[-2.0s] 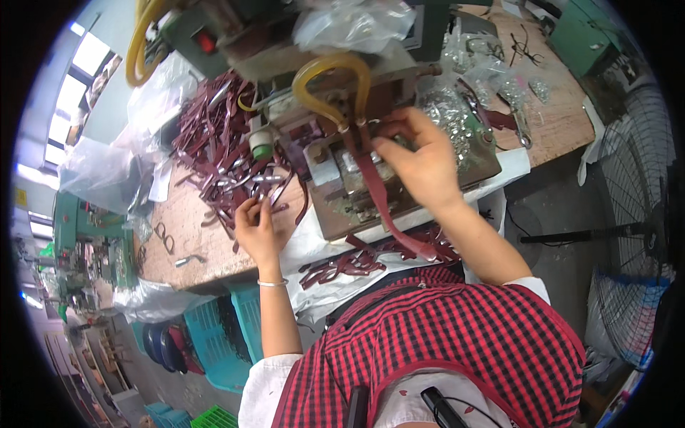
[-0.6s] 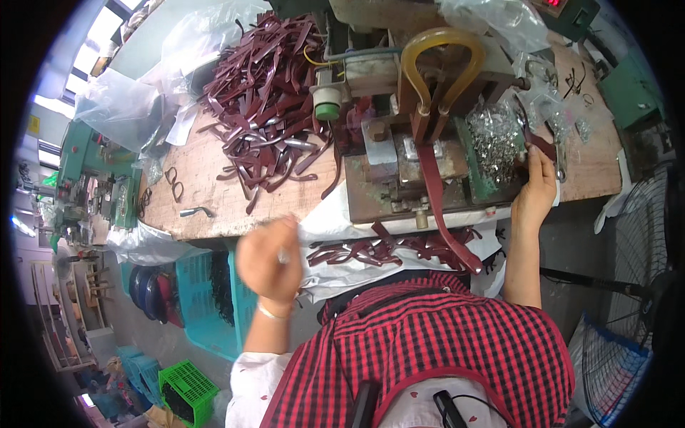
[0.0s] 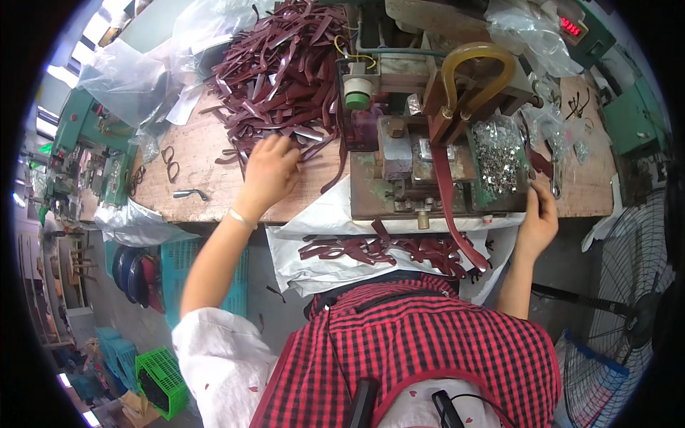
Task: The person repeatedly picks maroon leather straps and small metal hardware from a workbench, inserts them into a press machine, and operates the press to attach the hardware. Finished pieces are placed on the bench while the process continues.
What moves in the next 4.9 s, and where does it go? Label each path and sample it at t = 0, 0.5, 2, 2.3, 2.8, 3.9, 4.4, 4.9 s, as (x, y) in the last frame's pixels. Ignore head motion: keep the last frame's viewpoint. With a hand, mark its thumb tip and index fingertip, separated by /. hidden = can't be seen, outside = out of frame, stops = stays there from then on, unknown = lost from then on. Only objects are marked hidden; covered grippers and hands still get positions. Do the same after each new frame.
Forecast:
maroon strap: hidden (299, 153) (442, 209) (442, 209) (442, 209) hidden hidden hidden
left hand: (291, 166)/(293, 157) (296, 148)/(291, 144) (362, 254)/(364, 240) (290, 132)/(298, 119) (292, 135)/(300, 121) (446, 207)/(449, 203) (436, 223)/(445, 212) (311, 140)/(308, 138)
right hand: (531, 191)/(532, 183) (454, 139)/(462, 120) (500, 148)/(504, 144) (493, 143)/(495, 133) (534, 201)/(537, 194) (487, 159)/(495, 147) (501, 152)/(503, 147) (499, 150)/(500, 139)

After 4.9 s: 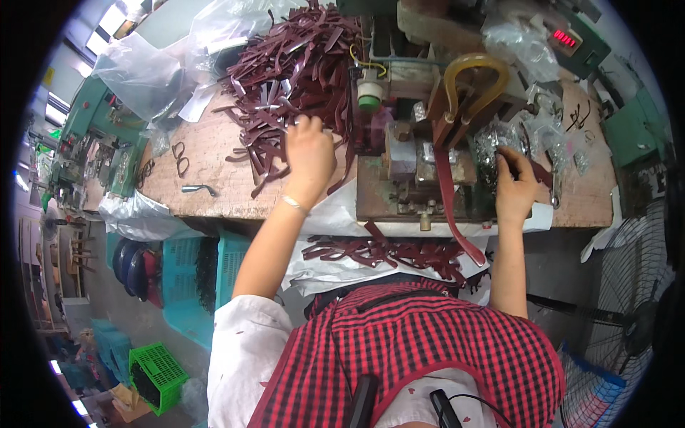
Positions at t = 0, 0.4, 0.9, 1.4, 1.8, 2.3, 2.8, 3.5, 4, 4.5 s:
maroon strap: hidden hidden (321, 157) (442, 216) (451, 210) (448, 210) (448, 210) (448, 210) hidden hidden
maroon strap: hidden hidden hidden hidden hidden hidden hidden (315, 148) (434, 221) (439, 211)
left hand: (323, 143)/(321, 142) (282, 171)/(281, 169) (308, 147)/(308, 148) (430, 217)/(438, 211) (444, 212)/(454, 209) (236, 227)/(240, 221) (284, 139)/(287, 132) (315, 143)/(316, 144) (446, 221)/(448, 214) (446, 212)/(447, 207)
right hand: (501, 161)/(502, 151) (531, 211)/(533, 205) (448, 151)/(458, 130) (466, 162)/(468, 137) (495, 173)/(501, 169) (513, 175)/(516, 166) (522, 198)/(523, 189) (450, 149)/(460, 129) (478, 166)/(483, 144) (498, 166)/(503, 163)

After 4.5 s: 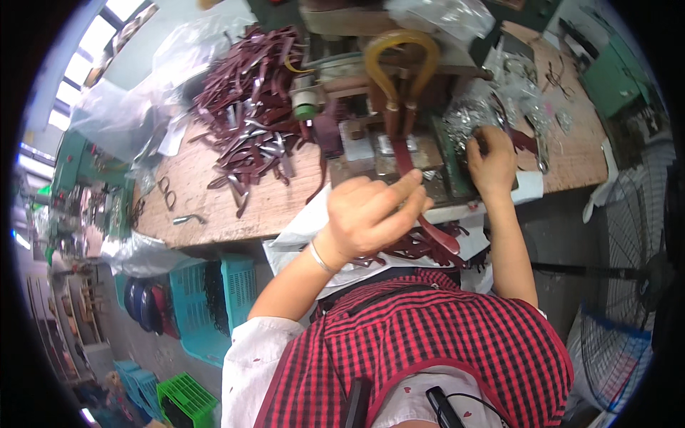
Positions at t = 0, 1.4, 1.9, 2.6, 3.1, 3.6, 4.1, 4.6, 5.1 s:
maroon strap: hidden hidden (311, 174) (414, 198) (411, 196) (411, 196) (411, 196) (423, 205) hidden
maroon strap: hidden hidden hidden hidden hidden hidden (266, 167) (335, 164) (411, 198)
left hand: (418, 201)/(417, 196) (267, 145)/(270, 137) (297, 170)/(303, 168) (426, 206)/(424, 197) (286, 162)/(272, 163) (245, 191)/(242, 189) (272, 158)/(270, 158) (310, 187)/(305, 177) (416, 197)/(412, 199)
right hand: (475, 141)/(479, 138) (414, 135)/(418, 114) (423, 154)/(424, 112) (485, 132)/(484, 127) (483, 125)/(483, 117) (490, 153)/(491, 146) (433, 128)/(435, 114) (406, 144)/(413, 106) (470, 153)/(474, 142)

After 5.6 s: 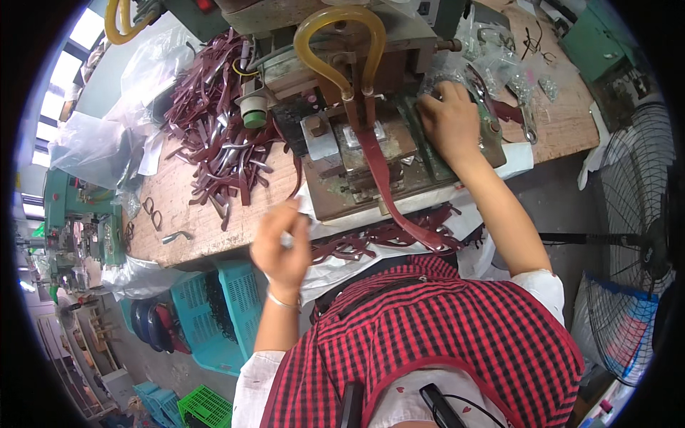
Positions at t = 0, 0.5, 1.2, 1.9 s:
maroon strap: hidden hidden (260, 172) (382, 186)
left hand: (298, 217)/(295, 207) (195, 207)/(193, 199) (254, 169)/(251, 164) (394, 193)/(393, 193)
right hand: (429, 112)/(429, 103) (462, 108)/(464, 103) (389, 119)/(391, 95) (449, 126)/(453, 115)

